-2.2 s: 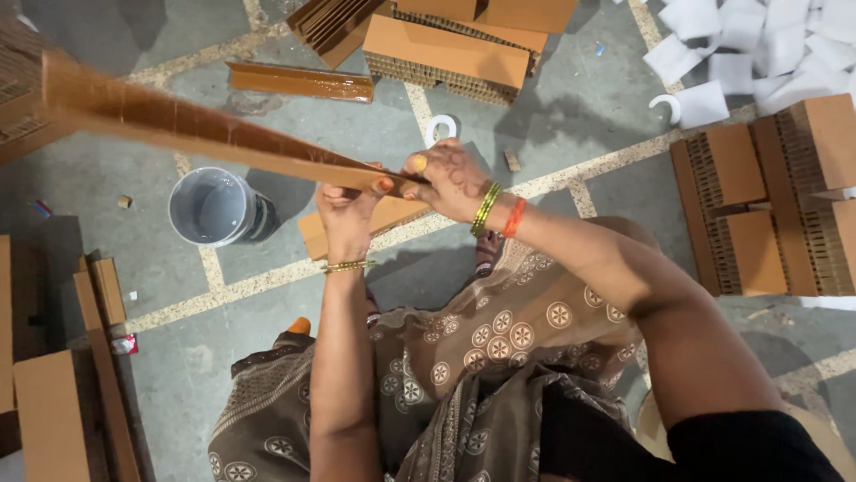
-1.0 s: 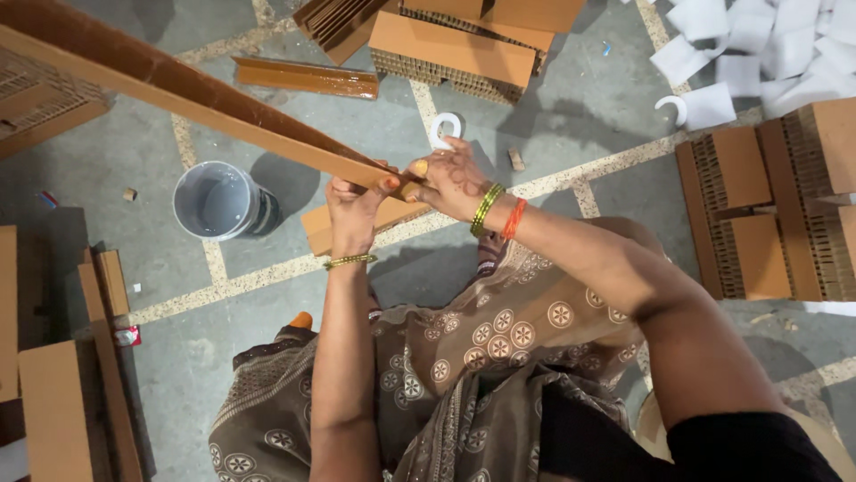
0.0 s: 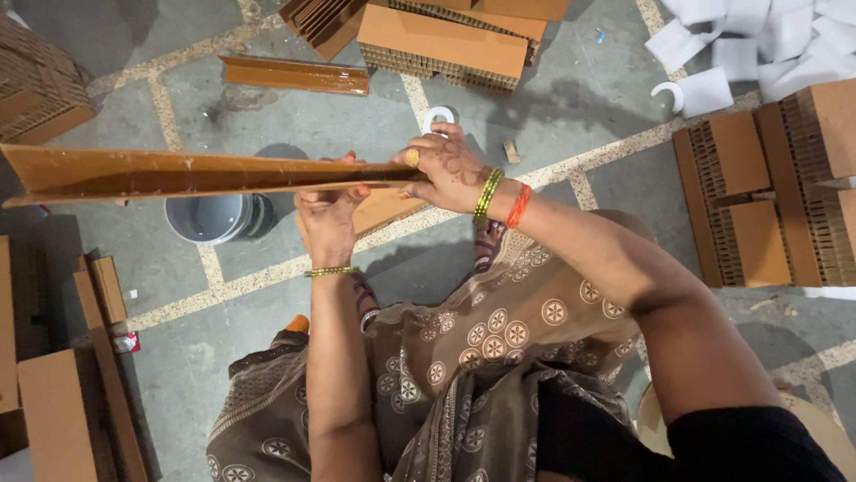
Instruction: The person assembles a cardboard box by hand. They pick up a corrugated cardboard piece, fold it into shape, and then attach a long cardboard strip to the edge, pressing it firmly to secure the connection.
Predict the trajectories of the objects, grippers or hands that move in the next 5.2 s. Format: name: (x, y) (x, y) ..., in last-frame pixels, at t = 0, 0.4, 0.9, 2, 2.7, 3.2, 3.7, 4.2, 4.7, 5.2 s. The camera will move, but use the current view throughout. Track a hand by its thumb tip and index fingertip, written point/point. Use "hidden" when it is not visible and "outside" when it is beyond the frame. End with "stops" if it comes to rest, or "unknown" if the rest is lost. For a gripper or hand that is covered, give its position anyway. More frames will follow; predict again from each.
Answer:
brown angled cardboard strip: (267, 174) (271, 163) (297, 175) (333, 172) (347, 166) (355, 169) (389, 160) (371, 147) (389, 136) (404, 148)
left hand: (365, 180)/(346, 162) (370, 177)/(349, 156) (376, 184)/(362, 157) (369, 194)/(348, 154) (386, 186)/(362, 149) (368, 170)/(358, 153) (305, 169)/(276, 126) (274, 180)/(245, 144) (252, 188)/(222, 150) (271, 189)/(269, 155)
right hand: (402, 197)/(395, 166) (403, 186)/(405, 169) (400, 196)/(387, 154) (397, 202)/(393, 159) (402, 197)/(395, 165) (408, 204)/(396, 167) (422, 181)/(417, 147) (437, 167)/(427, 110) (534, 43)/(518, 79) (520, 92)/(522, 93)

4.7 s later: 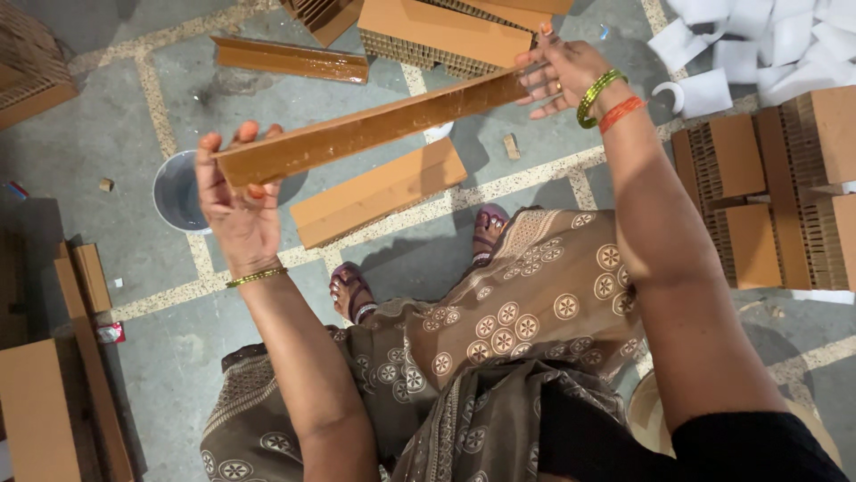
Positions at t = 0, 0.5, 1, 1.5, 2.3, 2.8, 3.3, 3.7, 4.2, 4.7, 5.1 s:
brown angled cardboard strip: (391, 122) (404, 134) (398, 156) (379, 164) (384, 166) (386, 169) (396, 173) (384, 168) (383, 164) (388, 170) (389, 176)
left hand: (246, 176)/(212, 133) (265, 176)/(261, 139) (277, 187)/(284, 186) (271, 194)/(277, 186) (294, 187)/(289, 182) (300, 190)/(290, 184) (311, 194)/(303, 186) (334, 203)/(327, 176) (363, 230)/(330, 169) (346, 221)/(333, 179) (346, 221)/(334, 183)
right hand: (544, 26)/(524, 64) (524, 78)/(525, 78) (492, 101)/(488, 96) (464, 122)/(460, 114) (458, 126)/(458, 112) (461, 136)/(461, 121) (468, 142)/(463, 124) (435, 171)/(421, 136) (436, 194)/(411, 140) (439, 168)/(417, 144) (437, 166)/(420, 150)

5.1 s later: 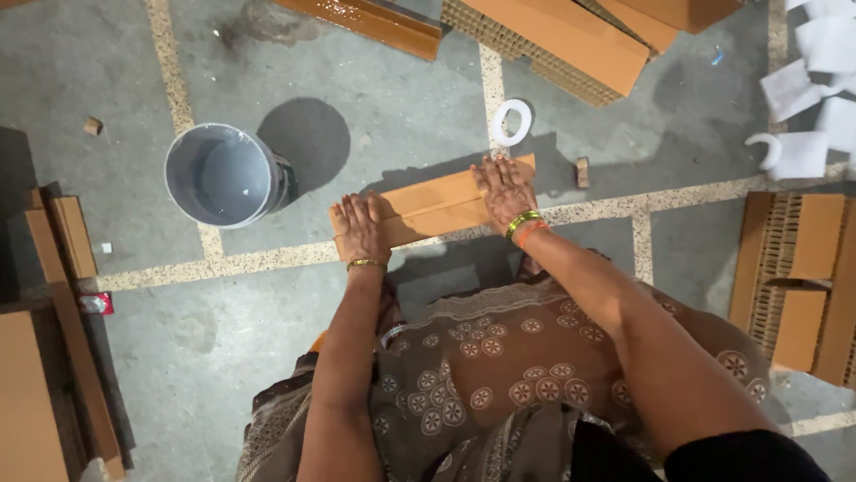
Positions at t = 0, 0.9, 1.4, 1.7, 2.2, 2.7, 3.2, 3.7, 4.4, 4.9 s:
brown angled cardboard strip: (433, 193) (436, 198) (439, 197) (440, 196) (437, 193) (439, 195) (435, 200) (430, 203) (433, 211) (434, 218)
left hand: (376, 239)/(367, 192) (379, 243)/(367, 198) (384, 244)/(369, 197) (383, 241)/(375, 199) (386, 233)/(380, 199) (386, 239)/(380, 202) (387, 243)/(381, 200) (399, 248)/(378, 202) (427, 238)/(416, 192) (442, 240)/(423, 207)
right hand: (492, 190)/(474, 165) (506, 154)/(521, 162) (514, 153)/(521, 158) (512, 151)/(520, 155) (510, 146)/(514, 147) (509, 153)/(521, 151) (506, 235)/(495, 163) (508, 196)/(490, 165) (512, 206)/(499, 179) (447, 229)/(439, 198)

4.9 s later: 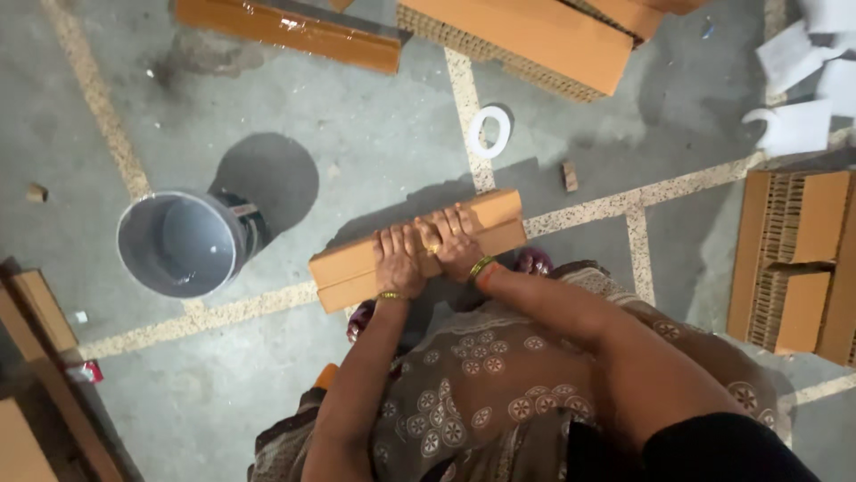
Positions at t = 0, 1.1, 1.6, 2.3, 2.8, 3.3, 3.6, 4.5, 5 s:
brown angled cardboard strip: (416, 236) (412, 236) (414, 224) (409, 225) (411, 227) (405, 223) (403, 218) (409, 230) (404, 228)
honeycomb cardboard block: (421, 261) (400, 283) (395, 266) (390, 263) (401, 266) (395, 240) (394, 223) (408, 243) (405, 248)
left hand: (427, 255)/(405, 223) (327, 253)/(305, 244) (326, 245)/(304, 235) (324, 247)/(304, 238) (332, 249)/(299, 236) (406, 233)/(381, 212) (402, 229)/(379, 209) (312, 252)/(303, 252) (310, 241)/(291, 235)
right hand: (431, 247)/(420, 217) (433, 221)/(434, 202) (485, 149)/(480, 138) (476, 166)/(477, 159) (456, 196)/(453, 175) (421, 239)/(408, 219) (421, 235)/(406, 221) (481, 204)/(493, 183) (478, 199)/(488, 177)

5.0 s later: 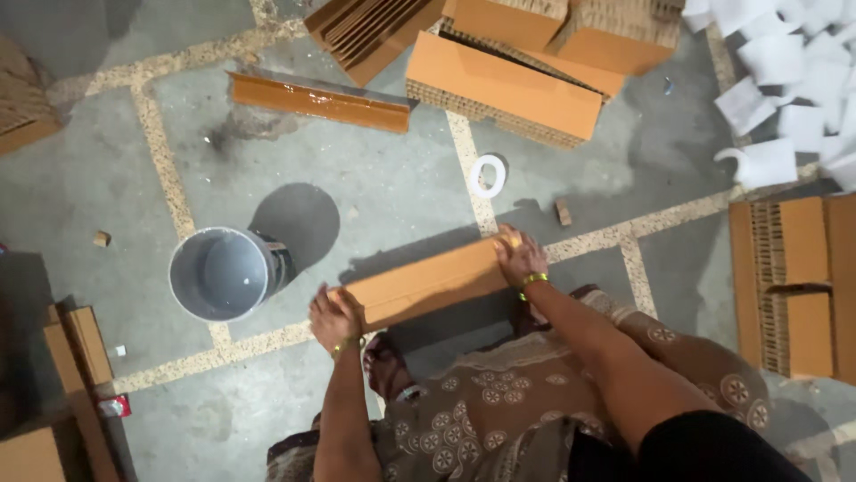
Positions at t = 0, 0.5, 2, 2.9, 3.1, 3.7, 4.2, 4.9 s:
brown angled cardboard strip: (428, 274) (429, 269) (417, 258) (430, 273) (426, 266) (423, 266) (417, 257) (421, 279)
honeycomb cardboard block: (433, 292) (434, 291) (422, 275) (434, 296) (431, 287) (428, 287) (421, 274) (413, 255)
left hand: (340, 289)/(323, 283) (421, 273)/(412, 257) (327, 271)/(315, 262) (424, 271)/(413, 256) (379, 267)/(364, 256) (322, 286)/(324, 280) (299, 277)/(324, 287) (289, 283)/(311, 285)
right hand: (496, 245)/(505, 225) (428, 276)/(428, 254) (484, 219)/(488, 205) (428, 273)/(424, 255) (450, 251)/(452, 233) (496, 230)/(499, 216) (502, 208)/(507, 214) (509, 208)/(517, 214)

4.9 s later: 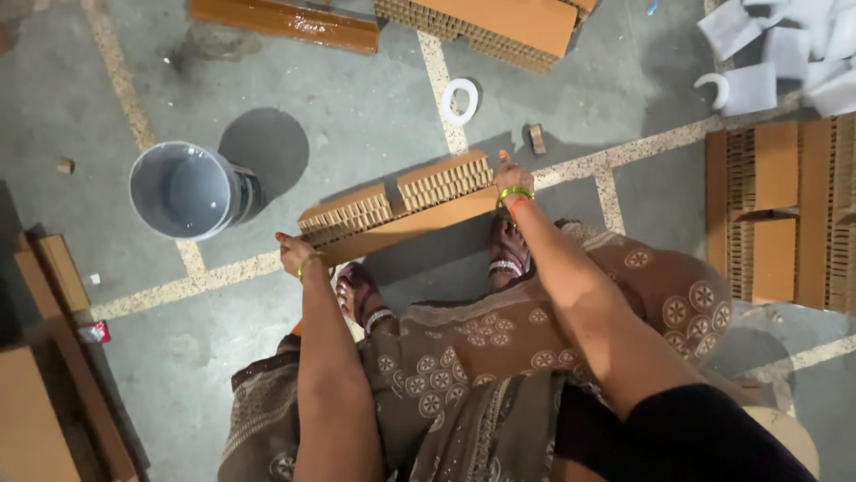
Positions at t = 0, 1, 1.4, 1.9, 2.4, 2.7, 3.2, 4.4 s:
brown angled cardboard strip: (408, 229) (420, 231) (419, 235) (430, 237) (422, 239) stops
honeycomb cardboard block: (400, 205) (411, 209) (412, 212) (423, 211) (415, 216) stops
left hand: (274, 232)/(297, 237) (330, 211)/(318, 206) (409, 210)/(399, 192) (419, 211)/(409, 196) (335, 222)/(318, 207) (336, 221)/(328, 207) (353, 216)/(338, 202) (319, 218)/(307, 213)
right hand: (496, 154)/(505, 163) (471, 175)/(477, 154) (417, 209)/(404, 188) (423, 209)/(413, 190) (478, 178)/(482, 154) (476, 179)/(478, 159) (454, 187)/(455, 164) (467, 173)/(473, 148)

